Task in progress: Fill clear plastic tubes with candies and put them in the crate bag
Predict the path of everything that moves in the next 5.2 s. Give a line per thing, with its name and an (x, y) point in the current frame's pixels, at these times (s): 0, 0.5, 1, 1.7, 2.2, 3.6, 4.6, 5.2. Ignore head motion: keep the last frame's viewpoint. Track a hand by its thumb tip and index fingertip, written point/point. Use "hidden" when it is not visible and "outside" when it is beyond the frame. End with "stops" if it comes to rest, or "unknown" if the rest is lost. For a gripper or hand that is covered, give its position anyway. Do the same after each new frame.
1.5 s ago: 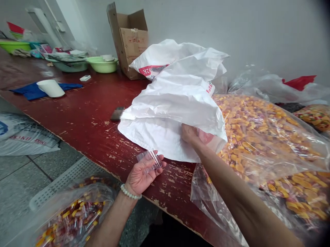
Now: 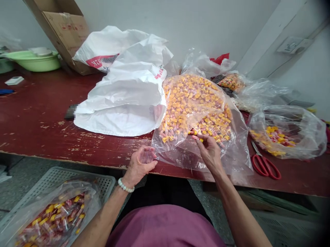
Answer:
bunch of clear plastic tubes: (147, 156) (170, 166) (160, 161) (181, 162) (157, 140) (173, 154) (170, 156) (171, 160)
yellow-capped pink candy: (196, 137) (179, 162) (165, 159) (186, 157) (162, 138) hidden hidden hidden
yellow-capped pink candy: hidden hidden hidden hidden (167, 139) (182, 153) hidden hidden
left hand: (159, 161)/(155, 151) (178, 175)/(178, 165) (171, 170)/(167, 159) (189, 167)/(183, 147) (168, 146)/(163, 131) (180, 163)/(179, 154) (179, 164)/(175, 150) (180, 173)/(178, 156)
right hand: (194, 140)/(193, 137) (184, 166)/(181, 152) (183, 145)/(178, 143) (281, 123)/(281, 118) (169, 138)/(166, 134) (178, 158)/(178, 148) (191, 146)/(190, 141) (188, 146)/(188, 140)

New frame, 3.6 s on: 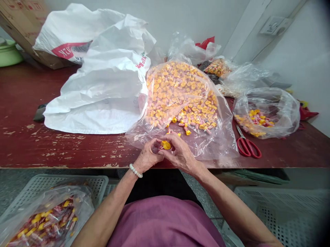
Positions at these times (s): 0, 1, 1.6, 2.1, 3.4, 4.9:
bunch of clear plastic tubes: (159, 147) (155, 149) (156, 154) (157, 154) hidden (149, 160)
left hand: (166, 155)/(165, 146) (164, 156)/(161, 143) (165, 165)/(163, 149) (165, 165)/(165, 151) (160, 169)/(165, 162) (150, 167)/(152, 161)
right hand: (162, 150)/(161, 140) (175, 136)/(175, 132) (171, 137)/(171, 131) (164, 150)/(157, 147) (148, 135)/(145, 124) (159, 156)/(157, 158)

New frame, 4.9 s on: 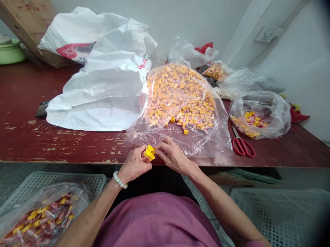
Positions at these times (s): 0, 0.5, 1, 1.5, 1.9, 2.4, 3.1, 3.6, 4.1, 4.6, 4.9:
bunch of clear plastic tubes: (147, 155) (150, 151) (158, 134) (157, 137) (171, 145) (168, 137) (162, 139) (163, 141) (170, 146) (166, 139) (166, 138)
left hand: (149, 162)/(150, 157) (153, 161)/(155, 156) (167, 143)/(165, 138) (166, 144)/(164, 136) (165, 140)/(167, 139) (165, 131)/(166, 130) (165, 146)/(166, 141) (168, 149)/(168, 143) (169, 153)/(170, 148) (173, 148)/(170, 142) (173, 146)/(172, 139)
right hand: (157, 151)/(156, 153) (162, 150)/(161, 151) (172, 133)/(170, 134) (172, 152)/(172, 155) (173, 132)/(168, 134) (170, 132)/(168, 132) (179, 124)/(173, 128) (181, 117)/(175, 122) (180, 116)/(175, 120) unknown

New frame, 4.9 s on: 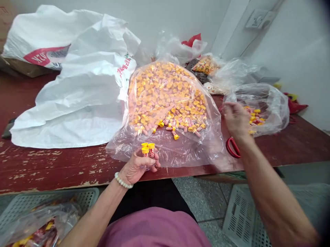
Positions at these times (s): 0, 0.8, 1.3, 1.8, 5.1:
bunch of clear plastic tubes: (148, 152) (148, 157) (152, 160) (150, 162) hidden
clear bag of filled candy tubes: (41, 228) (41, 228) (41, 228) (41, 228) outside
left hand: (157, 162)/(157, 152) (157, 167)/(155, 154) (153, 170)/(157, 160) (156, 177)/(158, 167) outside
right hand: (225, 108)/(221, 107) (156, 157)/(143, 151) (156, 147)/(146, 141) (160, 128)/(151, 124) outside/(42, 241)

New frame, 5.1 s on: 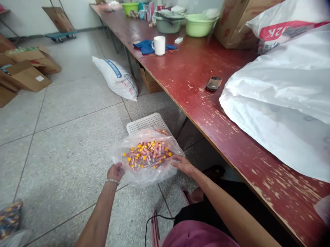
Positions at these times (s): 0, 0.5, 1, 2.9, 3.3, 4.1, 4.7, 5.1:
clear bag of filled candy tubes: (147, 156) (145, 138) (150, 135) (153, 130) (154, 129) (163, 128) stops
left hand: (122, 159)/(124, 160) (105, 117)/(102, 115) (121, 80)/(122, 79) (123, 118)/(119, 113) (129, 122)/(113, 115) unknown
right hand: (173, 162)/(172, 159) (184, 144)/(182, 142) (174, 166)/(173, 152) (182, 146)/(182, 150) (180, 144)/(180, 147) outside/(312, 194) unknown

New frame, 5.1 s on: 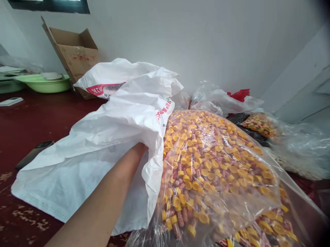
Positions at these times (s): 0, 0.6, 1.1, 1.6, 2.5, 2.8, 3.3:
clear plastic tube: hidden hidden hidden (93, 209) outside outside outside
yellow-capped pink candy: hidden hidden hidden (221, 236) outside outside outside

